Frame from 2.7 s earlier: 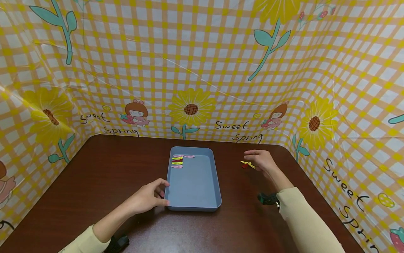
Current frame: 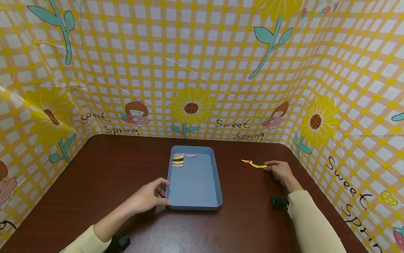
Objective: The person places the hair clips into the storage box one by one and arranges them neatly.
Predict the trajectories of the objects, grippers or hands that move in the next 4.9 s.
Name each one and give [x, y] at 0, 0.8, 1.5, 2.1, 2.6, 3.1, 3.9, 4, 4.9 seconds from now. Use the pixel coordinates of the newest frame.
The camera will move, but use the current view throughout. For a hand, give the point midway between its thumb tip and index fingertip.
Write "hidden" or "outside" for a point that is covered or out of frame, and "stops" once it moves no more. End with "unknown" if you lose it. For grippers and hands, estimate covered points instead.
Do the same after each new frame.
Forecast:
yellow hair clip: [262, 167] [263, 167] [263, 168] [263, 167] [263, 165] [261, 161] [251, 154] [251, 154] [236, 147]
right hand: [274, 165] [275, 168] [275, 169] [276, 168] [277, 166] [276, 163] [266, 155] [265, 155] [250, 148]

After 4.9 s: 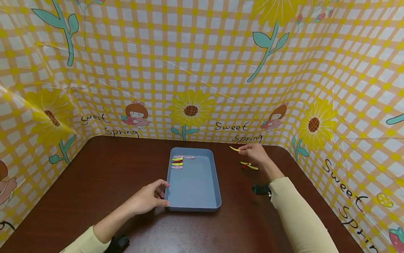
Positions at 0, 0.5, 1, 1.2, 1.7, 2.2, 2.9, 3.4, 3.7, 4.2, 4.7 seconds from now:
yellow hair clip: [235, 149] [225, 147] [216, 146] [213, 146] [206, 148] [199, 148] [189, 152] [189, 156] [189, 157] stops
right hand: [249, 150] [239, 148] [231, 147] [228, 147] [220, 148] [213, 148] [205, 153] [204, 156] stops

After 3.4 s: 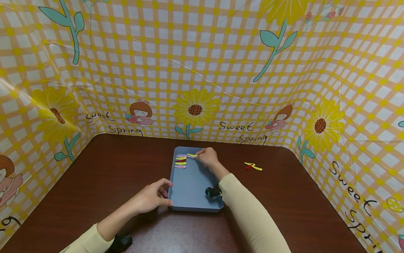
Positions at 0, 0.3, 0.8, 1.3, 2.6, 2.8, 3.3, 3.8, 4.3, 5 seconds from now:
right hand: [207, 156] [207, 158] [207, 159] [207, 159] [211, 154] [214, 153] [221, 151] [229, 151] [242, 151] [258, 154]

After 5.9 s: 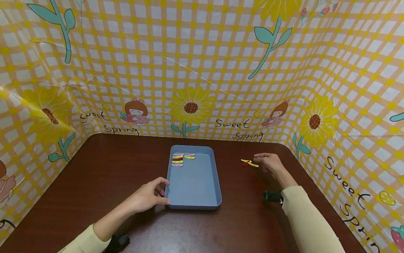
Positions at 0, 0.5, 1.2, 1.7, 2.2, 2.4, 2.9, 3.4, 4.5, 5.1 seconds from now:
yellow hair clip: [254, 165] [254, 165] [254, 165] [253, 165] [254, 164] [253, 164] [254, 165] [254, 164] [246, 157] [239, 153]
right hand: [264, 156] [266, 161] [267, 164] [266, 165] [266, 166] [266, 165] [266, 166] [267, 165] [260, 157] [252, 154]

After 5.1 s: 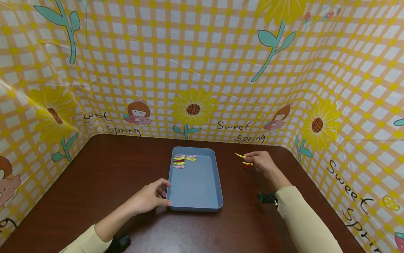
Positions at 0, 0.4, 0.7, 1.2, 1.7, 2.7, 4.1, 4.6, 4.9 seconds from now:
yellow hair clip: [241, 155] [232, 152] [226, 150] [216, 149] [204, 148] [191, 154] [191, 162] stops
right hand: [254, 156] [247, 152] [240, 150] [231, 148] [219, 148] [206, 155] stops

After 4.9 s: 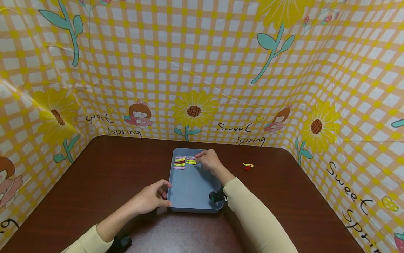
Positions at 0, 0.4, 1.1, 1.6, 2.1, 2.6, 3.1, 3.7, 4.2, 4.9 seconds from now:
right hand: [206, 159] [211, 156] [226, 154] [239, 155] [249, 157] [256, 162] [260, 167] stops

